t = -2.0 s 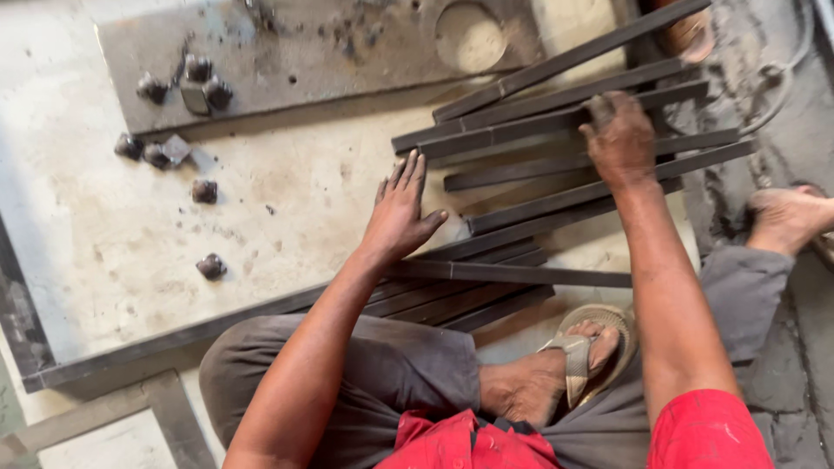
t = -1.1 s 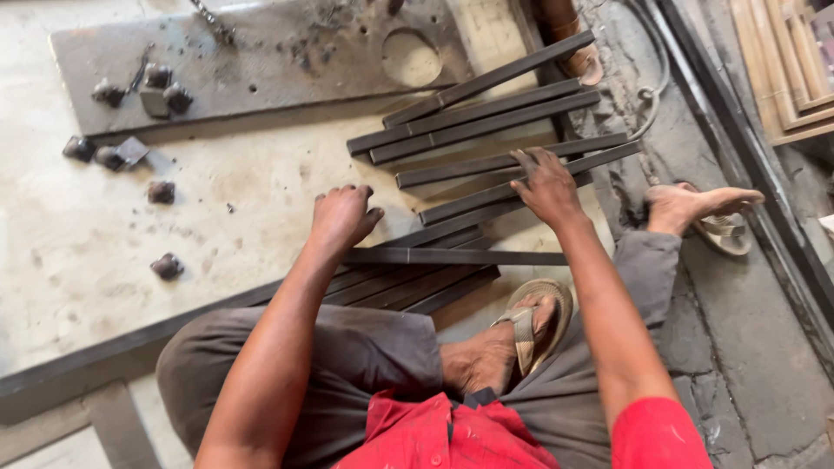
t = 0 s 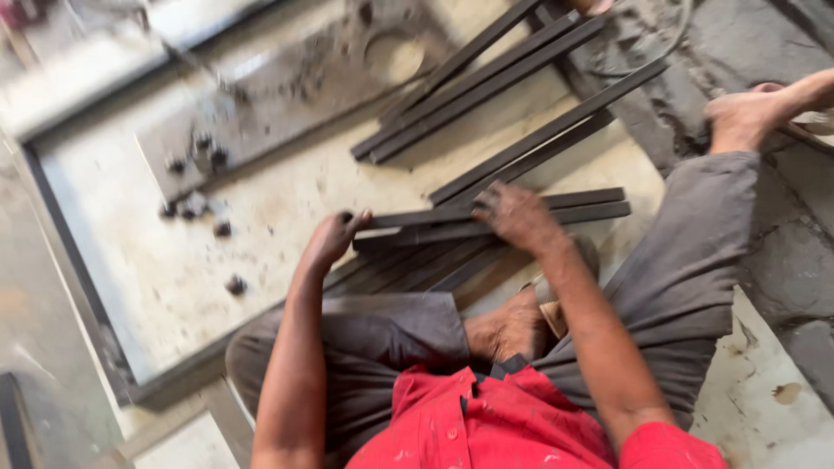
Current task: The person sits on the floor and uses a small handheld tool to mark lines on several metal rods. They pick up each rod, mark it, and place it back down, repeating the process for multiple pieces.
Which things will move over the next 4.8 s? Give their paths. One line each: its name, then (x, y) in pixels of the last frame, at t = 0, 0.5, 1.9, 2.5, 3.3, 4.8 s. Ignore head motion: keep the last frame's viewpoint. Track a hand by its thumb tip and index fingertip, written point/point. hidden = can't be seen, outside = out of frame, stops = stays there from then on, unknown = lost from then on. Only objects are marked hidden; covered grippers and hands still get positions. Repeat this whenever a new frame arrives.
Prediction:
dark square metal rod: (493, 210) (500, 194) (442, 192) (438, 184) (440, 174) (453, 191)
dark square metal rod: (493, 228) (511, 209) (448, 204) (450, 196) (465, 195) (488, 222)
left hand: (369, 213)/(357, 229) (369, 222)/(355, 222) (378, 238)/(348, 223) (407, 223)/(399, 188) (408, 226)/(398, 196) (413, 249)/(408, 222)
right hand: (474, 214)/(481, 194) (492, 195)/(502, 186) (489, 219)/(483, 180) (491, 215)/(478, 177) (497, 222)/(485, 182) (565, 182)/(569, 172)

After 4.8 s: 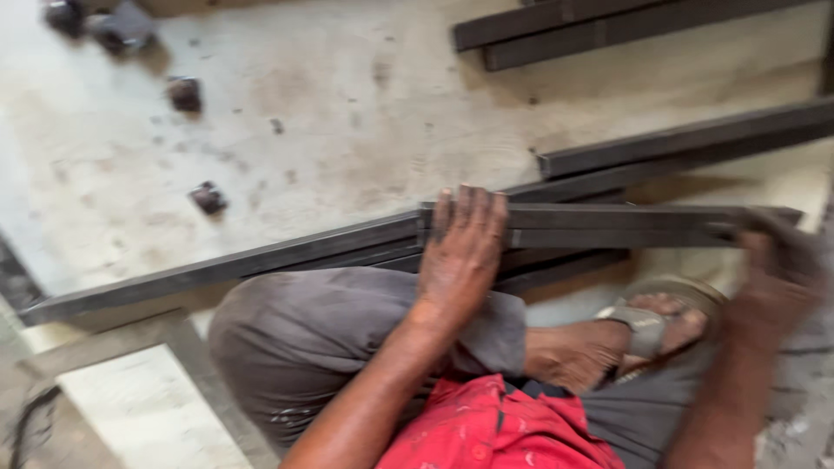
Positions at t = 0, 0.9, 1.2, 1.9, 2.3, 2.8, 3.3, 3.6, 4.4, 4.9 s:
dark square metal rod: (612, 216) (634, 214) (633, 215) (633, 213) (633, 214) (633, 217) (630, 223) (638, 221) (698, 278) (682, 435)
dark square metal rod: (610, 237) (642, 236) (641, 236) (640, 233) (641, 238) (642, 241) (636, 245) (648, 253) (709, 313) (709, 314)
small white chalk piece: hidden (519, 225) (513, 227) (512, 226) (531, 223) (515, 227) (514, 222) (608, 196) hidden hidden
left hand: (488, 237)/(496, 193) (472, 253)/(480, 189) (476, 251)/(479, 190) (476, 252)/(478, 190) (475, 252)/(478, 191) (472, 254)/(479, 192) (470, 244)/(481, 191) (499, 251)/(477, 186) (545, 309)/(513, 274) (514, 406)/(504, 374)
right hand: (746, 227)/(765, 215) (527, 232)/(533, 215) (517, 236)/(524, 226) (514, 238)/(518, 229) (533, 227)/(545, 222) (515, 241)/(521, 230) (517, 229)/(525, 233) (614, 204)/(629, 204) (689, 256)/(714, 230) (666, 431)/(685, 414)

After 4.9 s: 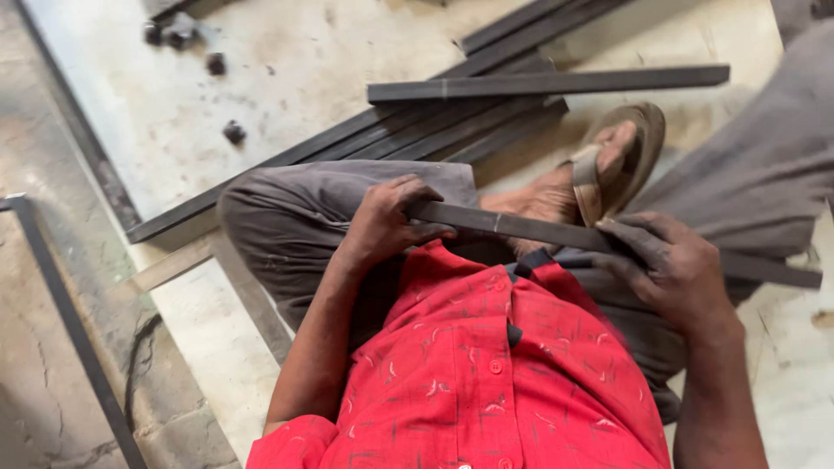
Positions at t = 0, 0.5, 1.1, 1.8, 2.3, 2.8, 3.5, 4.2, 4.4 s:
dark square metal rod: (606, 242) (606, 243) (600, 238) (588, 231) (593, 236) (596, 241) (597, 240) (602, 239) (604, 242)
left hand: (448, 237)/(431, 200) (452, 181)/(452, 190) (445, 172)/(447, 185) (442, 172)/(445, 182) (442, 171)/(445, 187) (445, 177)/(447, 191) stops
right hand: (601, 255)/(604, 222) (547, 239)/(537, 226) (546, 243)/(533, 230) (517, 227)/(524, 209) (516, 232)/(525, 214) (518, 240)/(524, 229) (518, 233)/(522, 219) (524, 223)/(532, 210) (522, 226)/(531, 214)

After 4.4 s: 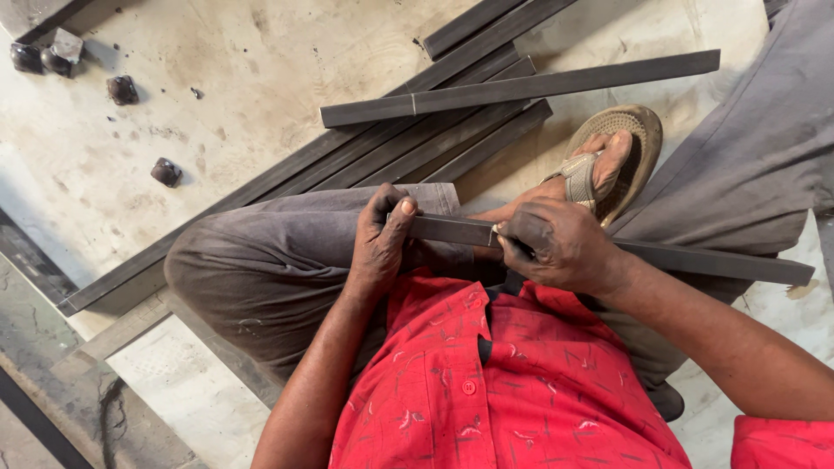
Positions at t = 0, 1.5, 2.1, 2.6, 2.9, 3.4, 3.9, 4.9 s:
dark square metal rod: (596, 249) (601, 244) (594, 244) (592, 244) (596, 239) (603, 240) (603, 240) (609, 232)
small white chalk piece: (495, 228) (505, 229) (501, 227) (498, 244) (500, 227) (501, 224) (501, 224) (510, 215)
left hand: (408, 203)/(407, 218) (431, 214)/(422, 214) (429, 215)/(420, 215) (428, 214)/(419, 214) (428, 210)/(421, 212) (426, 207)/(416, 211) (426, 207)/(417, 212) (429, 206)/(416, 204)
right hand: (504, 246)/(511, 234) (514, 245)/(517, 233) (508, 241)/(509, 231) (509, 258)/(503, 243) (510, 243)/(507, 226) (510, 240)/(509, 224) (511, 242)/(509, 224) (515, 227)/(525, 216)

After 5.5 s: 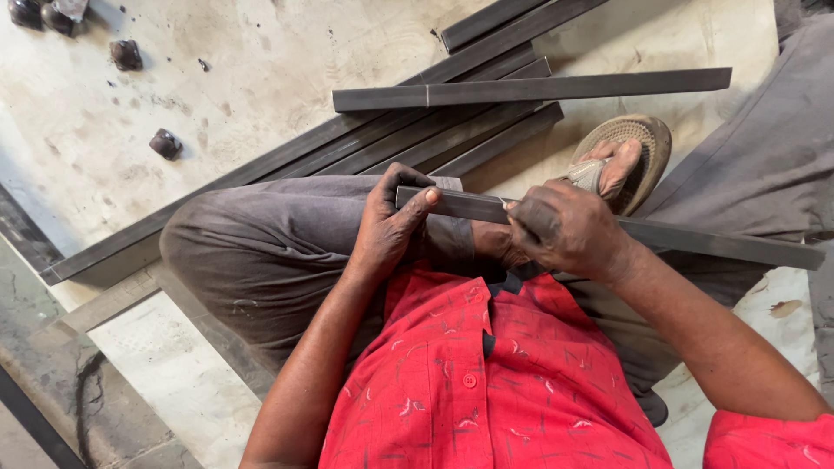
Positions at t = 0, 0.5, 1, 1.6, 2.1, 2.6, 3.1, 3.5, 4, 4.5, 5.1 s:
dark square metal rod: (603, 228) (603, 228) (604, 227) (610, 220) (612, 227) (615, 236) (620, 235) (611, 233) stops
small white chalk piece: (507, 206) (506, 204) (507, 203) (571, 179) (573, 179) (516, 205) (518, 212) (518, 204) (517, 204) (514, 212) (511, 220)
left hand: (434, 191)/(427, 190) (433, 191)/(426, 192) (435, 189)/(426, 192) (445, 198)/(430, 192) (443, 181)/(437, 197) (444, 192)/(440, 195) (450, 190)/(444, 196) (448, 187)/(439, 196) stops
right hand: (514, 226)/(515, 212) (515, 226)/(515, 210) (514, 224)/(515, 207) (574, 182)/(596, 173) (575, 185)/(587, 174) (520, 215)/(532, 203) (525, 235)/(528, 219) (524, 221)/(530, 205) (522, 221)/(525, 207) (524, 228)/(523, 219) (525, 234)/(520, 220)

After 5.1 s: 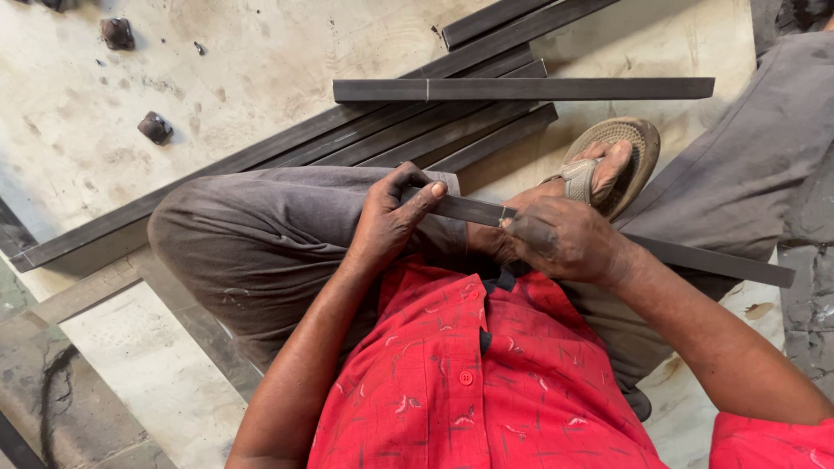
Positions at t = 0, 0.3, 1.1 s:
left hand: (440, 187)/(430, 198) (442, 188)/(431, 199) (447, 194)/(433, 172)
right hand: (516, 237)/(513, 223) (515, 231)/(518, 220) (594, 259)/(624, 215)

